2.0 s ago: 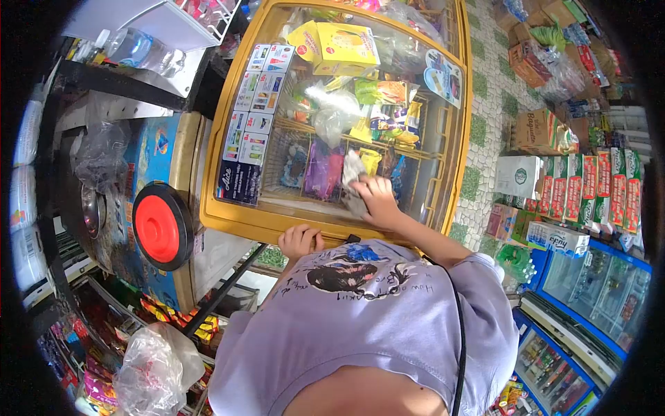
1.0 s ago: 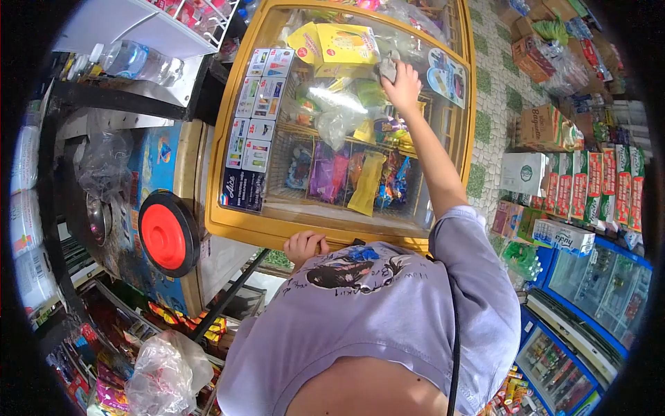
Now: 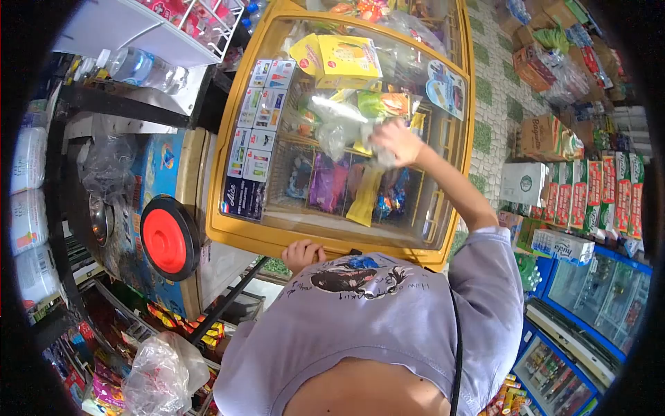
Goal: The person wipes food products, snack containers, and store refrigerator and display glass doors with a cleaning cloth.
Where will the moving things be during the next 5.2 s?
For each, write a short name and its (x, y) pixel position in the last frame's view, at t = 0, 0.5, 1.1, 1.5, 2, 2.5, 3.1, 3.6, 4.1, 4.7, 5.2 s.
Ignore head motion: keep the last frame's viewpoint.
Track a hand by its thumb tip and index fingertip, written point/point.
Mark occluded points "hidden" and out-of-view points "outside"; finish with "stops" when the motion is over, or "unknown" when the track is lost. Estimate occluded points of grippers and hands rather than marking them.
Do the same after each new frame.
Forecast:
grey-white cleaning cloth: (378, 146) (405, 111) (350, 217) (341, 121) (391, 85) (354, 210) (331, 130) (388, 75) (380, 152) (355, 192) (381, 202)
right hand: (386, 160)/(372, 139) (396, 128)/(412, 109) (363, 239)/(347, 220) (348, 130)/(340, 108) (383, 99)/(397, 81) (365, 233)/(354, 208) (338, 134)/(321, 115) (386, 86)/(398, 65) (381, 168)/(390, 142) (365, 206)/(360, 179) (397, 186)/(378, 178)

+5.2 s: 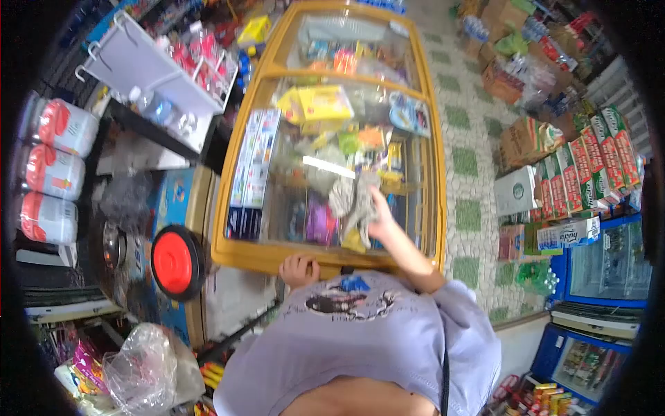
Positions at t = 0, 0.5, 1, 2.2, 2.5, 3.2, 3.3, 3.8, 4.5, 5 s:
grey-white cleaning cloth: (356, 204) (391, 258) (478, 337) (568, 304) (561, 330) (621, 307) (629, 306) hidden hidden hidden
left hand: (313, 261)/(310, 259) (336, 270)/(335, 259) (491, 339)/(507, 320) (569, 287)/(574, 282) (575, 298)/(576, 295) (623, 247)/(622, 248) (635, 235)/(634, 236) unknown
right hand: (367, 186)/(351, 184) (404, 247)/(391, 243) (489, 325)/(481, 310) (573, 309)/(571, 299) (564, 337)/(564, 329) (624, 312)/(624, 308) (631, 309)/(631, 307) unknown

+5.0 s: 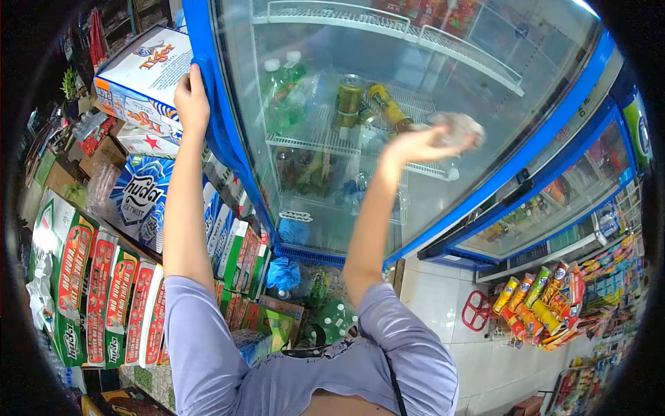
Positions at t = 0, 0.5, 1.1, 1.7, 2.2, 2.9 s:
grey-white cleaning cloth: (457, 131) (331, 176) (439, 173) (403, 165) (428, 185) (398, 366)
left hand: (194, 65)/(200, 79) (194, 66)/(202, 82) (191, 67)/(201, 85) (188, 70)/(200, 78) (187, 72)/(199, 80) (205, 109)/(195, 100)
right hand: (448, 127)/(472, 134) (356, 182)/(333, 181) (419, 166)/(444, 174) (416, 172)/(399, 164) (420, 174)/(441, 187) (396, 368)/(405, 359)

